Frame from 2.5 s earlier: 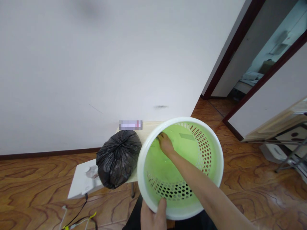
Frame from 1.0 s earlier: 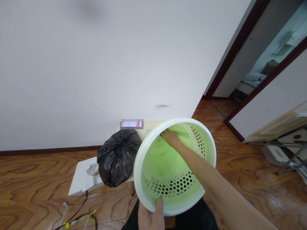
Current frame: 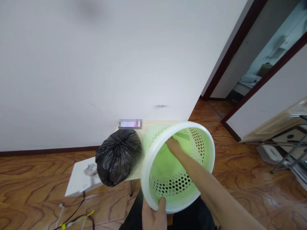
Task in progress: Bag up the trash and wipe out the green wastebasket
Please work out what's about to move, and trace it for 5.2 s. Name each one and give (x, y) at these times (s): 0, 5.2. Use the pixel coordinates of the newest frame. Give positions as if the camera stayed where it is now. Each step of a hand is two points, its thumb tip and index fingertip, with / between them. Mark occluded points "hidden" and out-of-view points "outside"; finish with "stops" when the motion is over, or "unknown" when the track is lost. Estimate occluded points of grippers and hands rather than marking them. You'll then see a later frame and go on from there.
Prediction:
left hand: (161, 194)/(152, 182) (154, 197)/(148, 186)

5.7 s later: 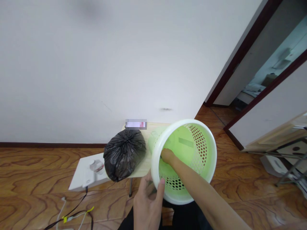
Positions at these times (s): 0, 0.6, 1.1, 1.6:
green plastic wastebasket: (182, 160) (177, 173) (175, 174) (176, 178)
small dark wiping cloth: (159, 154) (157, 154) (161, 143) (159, 144)
left hand: (163, 180)/(157, 175) (146, 193)/(150, 188) (141, 191)/(146, 183) (143, 191)/(147, 186)
right hand: (164, 156)/(162, 156) (162, 157)/(159, 156) (159, 149)/(159, 143) (161, 149)/(158, 147)

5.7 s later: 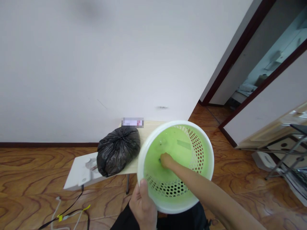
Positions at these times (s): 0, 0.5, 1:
green plastic wastebasket: (175, 166) (180, 167) (181, 166)
left hand: (145, 182)/(149, 178) (150, 180)/(155, 177) (154, 181)/(158, 177)

